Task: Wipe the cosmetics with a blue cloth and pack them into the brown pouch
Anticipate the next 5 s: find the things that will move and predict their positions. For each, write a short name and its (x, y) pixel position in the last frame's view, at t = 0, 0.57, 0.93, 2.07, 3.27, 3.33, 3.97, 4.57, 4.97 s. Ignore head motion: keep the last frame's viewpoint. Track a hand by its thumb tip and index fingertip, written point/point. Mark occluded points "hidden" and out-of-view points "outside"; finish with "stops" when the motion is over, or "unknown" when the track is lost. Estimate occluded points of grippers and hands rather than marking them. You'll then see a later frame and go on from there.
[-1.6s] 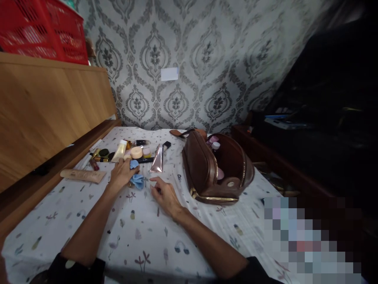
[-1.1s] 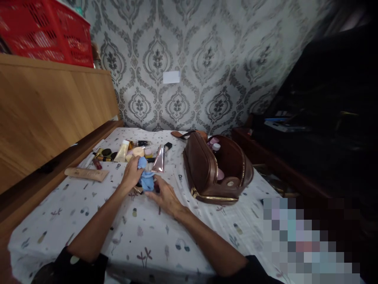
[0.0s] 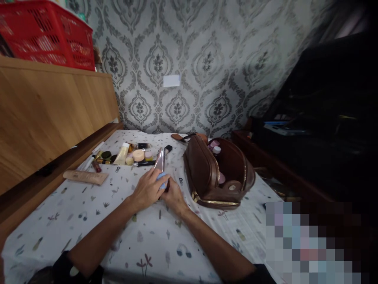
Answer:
blue cloth: (162, 180) (148, 175) (162, 182) (146, 182) (151, 183) (151, 183) (151, 187) (150, 187) (145, 185)
gold and black square compact: (166, 185) (158, 182) (164, 185) (157, 181) (162, 182) (162, 182) (167, 183) (166, 179) (162, 179)
left hand: (163, 184)/(170, 176) (150, 171)/(151, 163) (161, 181)/(167, 178) (149, 166)/(149, 171) (156, 174)/(156, 173) (155, 173)/(155, 173) (159, 180)/(157, 180) (156, 173)/(156, 173) (153, 172)/(153, 170)
right hand: (157, 191)/(158, 179) (159, 185)/(162, 178) (160, 188)/(159, 183) (160, 183)/(162, 182) (160, 181)/(159, 177) (160, 180)/(160, 176) (167, 175)/(166, 174) (171, 172)/(171, 171) (163, 178)/(169, 178)

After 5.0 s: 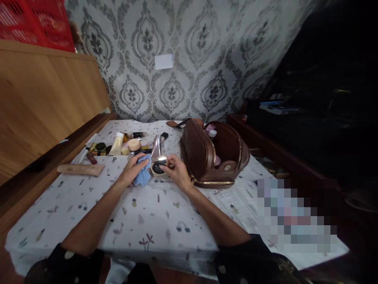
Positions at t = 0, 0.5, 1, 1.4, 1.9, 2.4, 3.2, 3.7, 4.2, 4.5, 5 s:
blue cloth: (142, 172) (146, 173) (150, 175) (152, 175) (148, 176) (146, 173) (148, 170) (162, 170) (152, 167) (152, 170) (160, 181)
gold and black square compact: (159, 166) (162, 168) (161, 165) (166, 162) (164, 166) stops
left hand: (150, 159)/(150, 157) (155, 162)/(156, 161) (156, 165)/(158, 167) (156, 167)/(159, 169) (155, 163)/(156, 166) (152, 162)/(152, 163) (151, 161)/(149, 162) (161, 171)/(164, 167) (154, 166)/(155, 166) (153, 169)/(153, 170) (159, 181)/(163, 181)
right hand: (160, 165)/(166, 163) (159, 167)/(160, 159) (159, 169)/(156, 160) (163, 161)/(165, 157) (168, 157)/(171, 159) (162, 162)/(166, 161) (170, 155)/(165, 159) unknown

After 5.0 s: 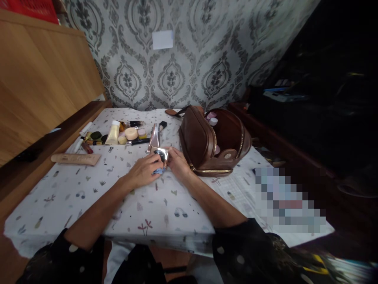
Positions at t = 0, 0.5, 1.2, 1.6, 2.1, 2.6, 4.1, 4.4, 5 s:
blue cloth: (158, 170) (159, 167) (147, 160) (143, 158) (152, 163) (151, 161) (153, 160) (152, 162) (157, 164)
left hand: (158, 170)/(161, 170) (159, 166)/(161, 167) (151, 153)/(151, 145) (150, 149)/(150, 145) (158, 156)/(157, 149) (156, 154)/(153, 151) (155, 157)/(158, 155) (155, 158)/(156, 157) (161, 164)/(163, 159)
right hand: (167, 146)/(163, 149) (167, 146)/(163, 148) (161, 150)/(161, 149) (164, 148)/(166, 147) (160, 149)/(160, 146) (160, 150)/(158, 146) (166, 143)/(159, 149) (169, 142)/(161, 148) (172, 142)/(166, 148)

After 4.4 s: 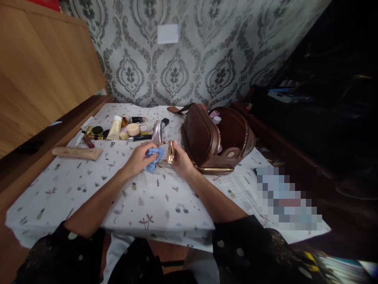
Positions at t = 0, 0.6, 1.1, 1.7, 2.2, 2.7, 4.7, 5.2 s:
blue cloth: (155, 158) (160, 160) (154, 159) (149, 158) (161, 159) (199, 119) (208, 145) hidden
gold and black square compact: (168, 153) (170, 149) (171, 150) (163, 156) (177, 156) (220, 118) hidden (219, 137)
left hand: (158, 154)/(158, 153) (164, 160)/(165, 155) (159, 156)/(159, 150) (157, 151)/(154, 147) (167, 149)/(163, 145) (210, 108)/(205, 106) (206, 145)/(207, 142) (203, 146)/(206, 145)
right hand: (172, 139)/(164, 144) (175, 139)/(168, 145) (177, 136)/(169, 141) (165, 154)/(163, 141) (179, 170)/(173, 133) (239, 125)/(231, 90) (223, 134)/(218, 126) (227, 132)/(221, 129)

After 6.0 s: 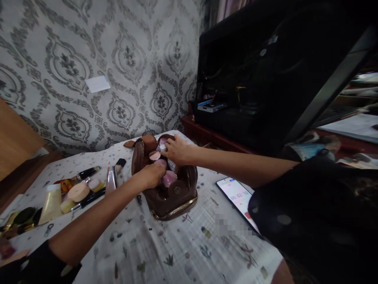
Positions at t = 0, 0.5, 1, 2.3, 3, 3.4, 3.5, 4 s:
blue cloth: hidden hidden hidden (120, 226) (113, 219) (108, 214) (102, 210) (80, 197)
left hand: (159, 180)/(162, 178) (159, 180)/(163, 175) (158, 180)/(162, 178) (125, 219)/(127, 223) (114, 215)/(120, 210) (104, 206)/(110, 204) (91, 196)/(98, 192) (84, 192)/(80, 184)
right hand: (171, 164)/(163, 154) (170, 162)/(164, 154) (170, 163)/(172, 163) (149, 271)/(135, 258) (113, 210)/(111, 207) (113, 213)/(111, 208) (114, 213)/(111, 209) (114, 216)/(110, 212)

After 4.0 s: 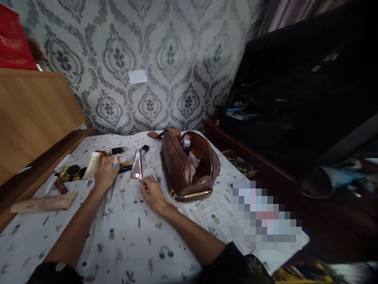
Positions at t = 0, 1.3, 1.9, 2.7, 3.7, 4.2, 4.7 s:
blue cloth: (114, 166) (121, 174) (121, 181) (126, 185) (130, 185) (133, 187) (136, 189)
small pink jar with yellow lid: (123, 161) (126, 170) (131, 178) (135, 188) (136, 187) (134, 187) (139, 191)
left hand: (117, 163)/(114, 157) (126, 165)/(126, 166) (124, 169)/(125, 169) (129, 170)/(130, 177) (138, 181)/(136, 180) unknown
right hand: (141, 187)/(137, 183) (140, 187)/(136, 184) (138, 189)/(136, 180) (134, 197)/(133, 182) (132, 199)/(134, 183) (129, 198)/(134, 182) (131, 202)/(134, 186)

